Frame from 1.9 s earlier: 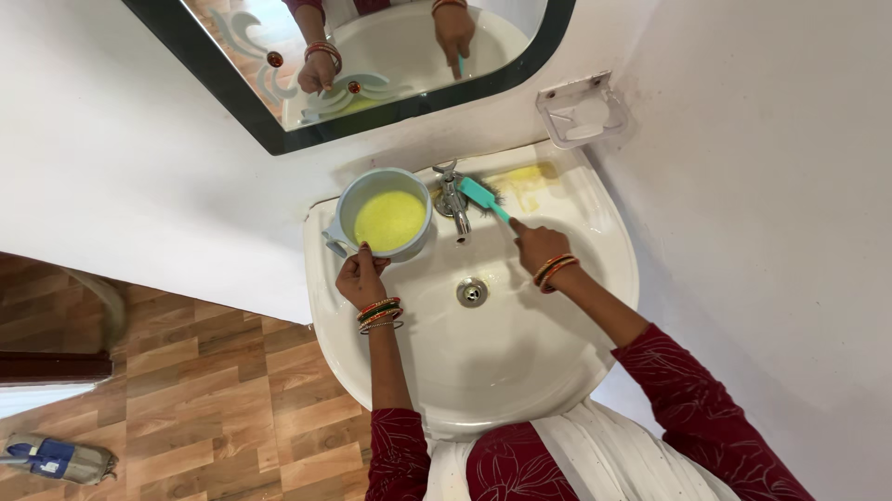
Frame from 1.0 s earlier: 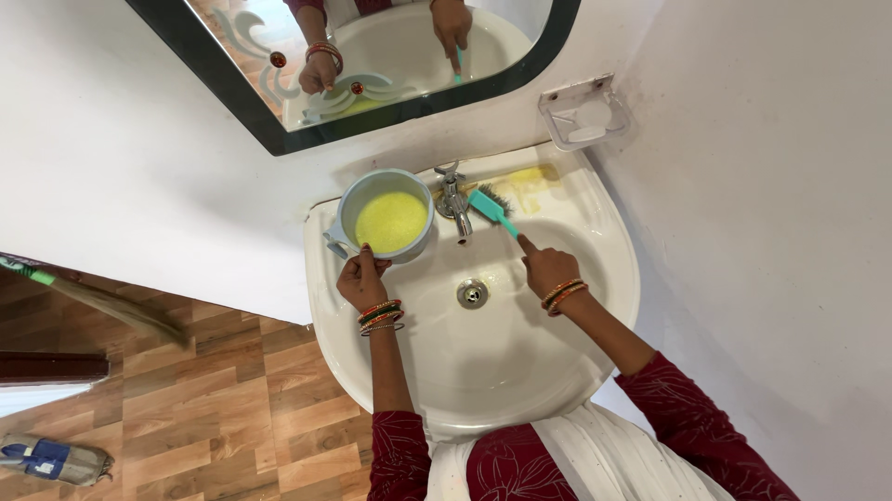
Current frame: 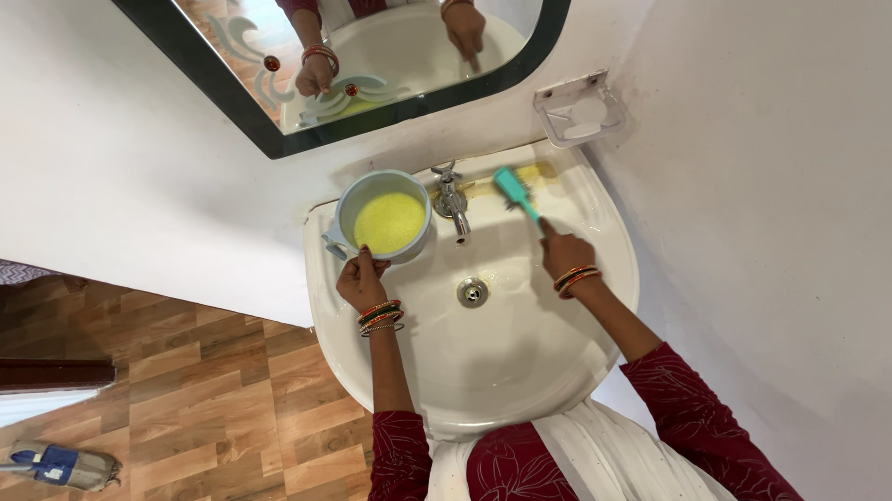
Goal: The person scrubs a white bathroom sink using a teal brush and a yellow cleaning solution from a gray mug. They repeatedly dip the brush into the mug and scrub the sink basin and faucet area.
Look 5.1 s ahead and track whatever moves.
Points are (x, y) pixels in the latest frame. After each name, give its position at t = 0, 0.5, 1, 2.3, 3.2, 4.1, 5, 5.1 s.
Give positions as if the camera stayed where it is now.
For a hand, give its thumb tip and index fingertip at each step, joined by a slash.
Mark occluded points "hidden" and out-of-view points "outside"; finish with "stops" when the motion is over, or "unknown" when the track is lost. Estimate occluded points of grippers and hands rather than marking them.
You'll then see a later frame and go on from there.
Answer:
teal scrub brush: (521, 199) (488, 225) (558, 187) (484, 210) (495, 204) (501, 206) (467, 268) (460, 258)
right hand: (539, 238)/(539, 212) (514, 269)/(510, 242) (569, 223)/(572, 200) (505, 247)/(502, 223) (519, 243)/(515, 220) (523, 244)/(519, 220) (501, 307)/(489, 281) (487, 299)/(480, 274)

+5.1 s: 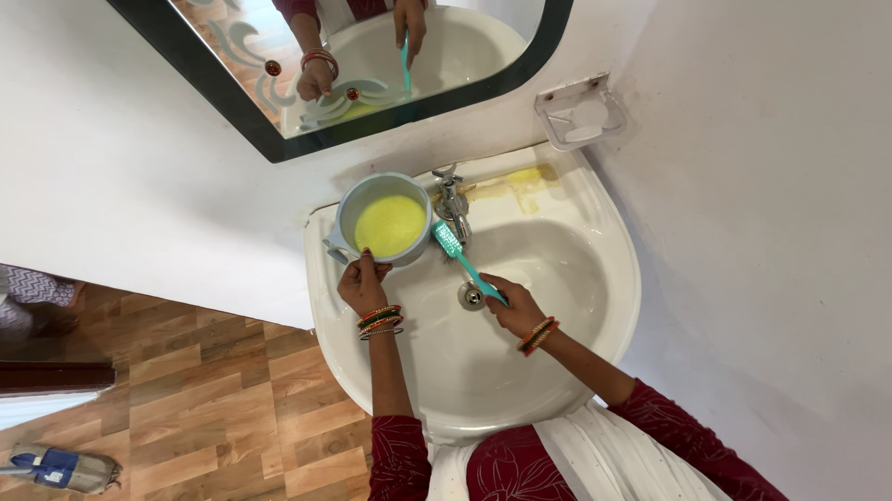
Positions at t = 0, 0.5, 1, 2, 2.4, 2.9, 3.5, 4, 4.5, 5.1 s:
teal scrub brush: (461, 259) (451, 242) (454, 243) (461, 257) (447, 229) (460, 252) (452, 239) (450, 237) (465, 255) (538, 243)
right hand: (488, 300)/(481, 275) (469, 276)/(466, 252) (474, 280)/(472, 260) (487, 300)/(482, 277) (466, 267)/(463, 247) (485, 296)/(481, 273) (472, 278)/(468, 256) (470, 275)/(467, 252) (497, 294)/(491, 275) (579, 283)/(570, 263)

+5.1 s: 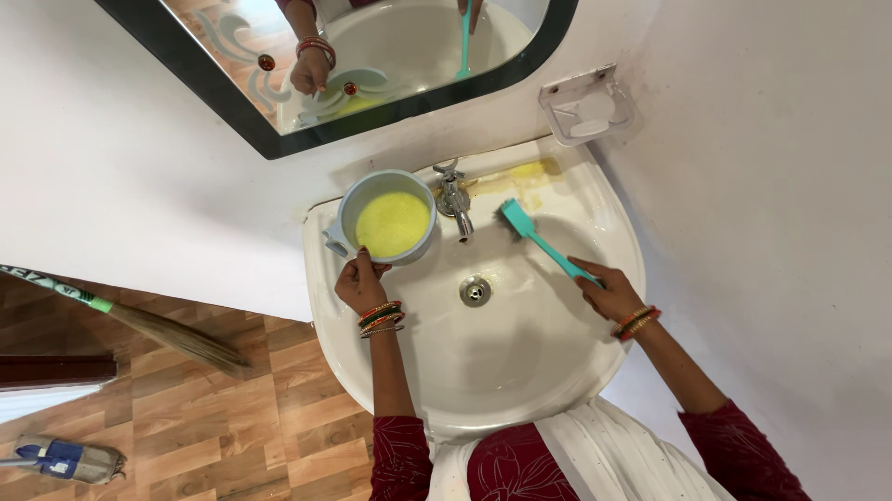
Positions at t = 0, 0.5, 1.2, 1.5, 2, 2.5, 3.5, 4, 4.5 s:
teal scrub brush: (538, 239) (492, 214) (498, 219) (524, 192) (498, 216) (509, 202) (496, 202) (537, 188) (483, 204)
right hand: (578, 280)/(570, 260) (523, 246)/(515, 224) (531, 253)/(522, 229) (551, 230)/(547, 208) (532, 252)/(524, 229) (534, 242)/(531, 215) (519, 242)/(515, 218) (562, 226)/(558, 203) (505, 242)/(502, 219)

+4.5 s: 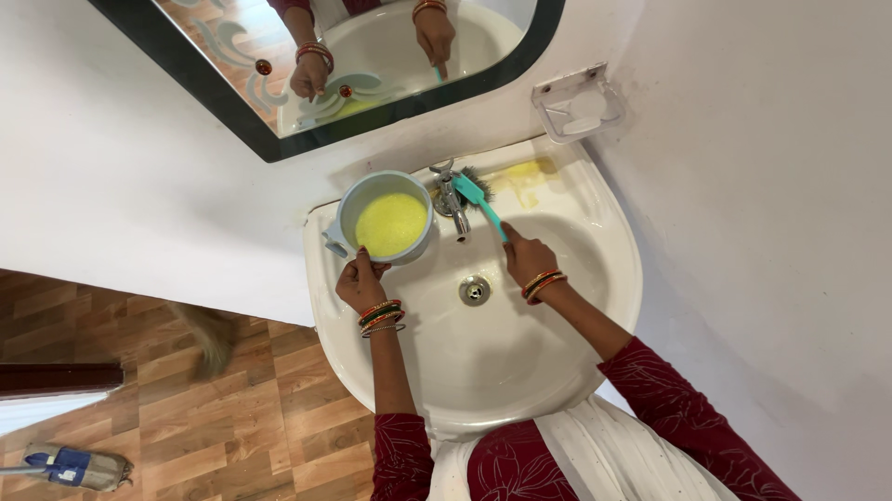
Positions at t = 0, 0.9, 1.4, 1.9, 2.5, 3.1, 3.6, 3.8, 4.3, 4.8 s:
teal scrub brush: (482, 205) (479, 207) (562, 179) (493, 200) (518, 194) (511, 195) (481, 206) (502, 201) (495, 203) (520, 204)
right hand: (504, 242)/(501, 219) (501, 247)/(499, 223) (577, 215)/(577, 191) (517, 243)/(517, 219) (538, 232)/(538, 206) (536, 234)/(534, 211) (505, 247)/(504, 224) (528, 241)/(525, 217) (521, 245)/(520, 220) (545, 249)/(544, 224)

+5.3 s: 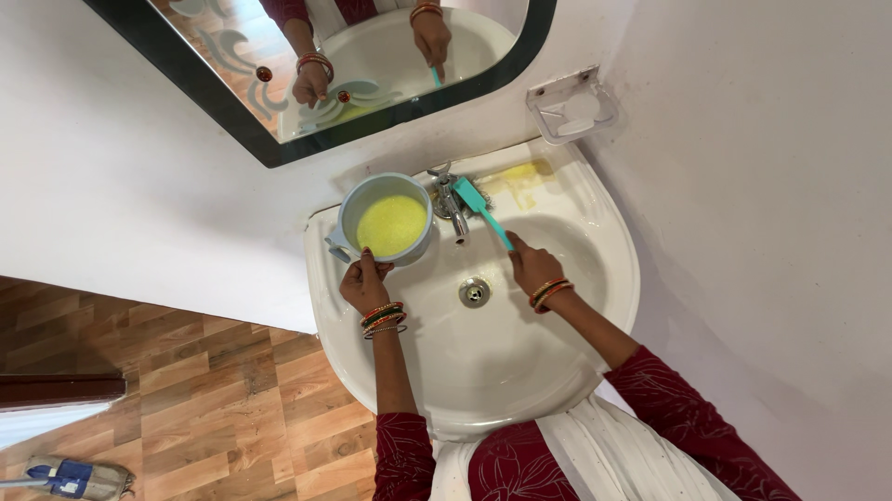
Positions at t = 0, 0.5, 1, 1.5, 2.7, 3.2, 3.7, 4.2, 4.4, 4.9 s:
teal scrub brush: (482, 212) (527, 193) (494, 218) (485, 208) (498, 204) (526, 192) (506, 209) (484, 211) (494, 210) (492, 206)
right hand: (509, 249)/(506, 227) (548, 227)/(546, 204) (527, 245)/(519, 223) (514, 241)/(507, 219) (532, 232)/(523, 213) (543, 226)/(544, 205) (537, 240)/(530, 217) (513, 244)/(508, 222) (522, 243)/(517, 219) (520, 245)/(516, 223)

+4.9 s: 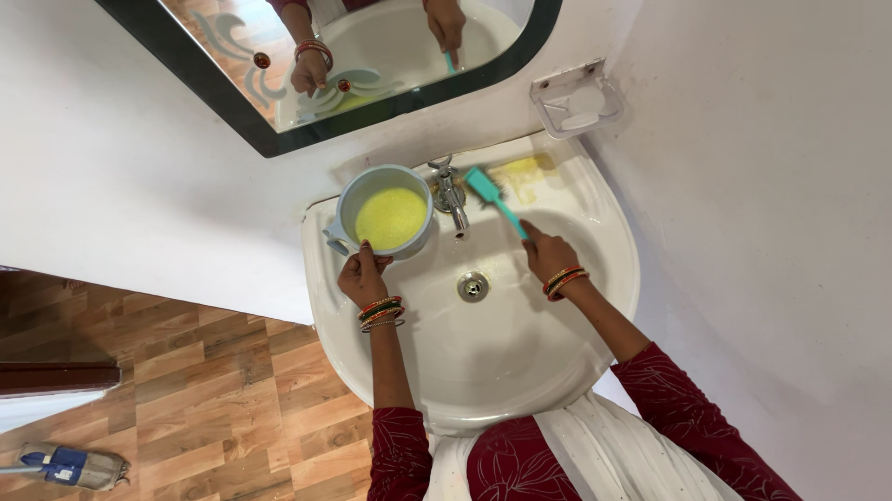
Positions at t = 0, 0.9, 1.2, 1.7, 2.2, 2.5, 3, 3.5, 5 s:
teal scrub brush: (495, 199) (467, 215) (465, 237) (448, 238) (433, 216) (446, 232) (438, 232) (448, 216) (447, 220)
right hand: (522, 239)/(518, 216) (497, 271)/(494, 240) (490, 291)/(486, 261) (474, 287)/(469, 260) (453, 253)/(451, 235) (470, 268)/(468, 249) (459, 266)/(455, 245) (470, 253)/(466, 234) (472, 258)/(468, 241)

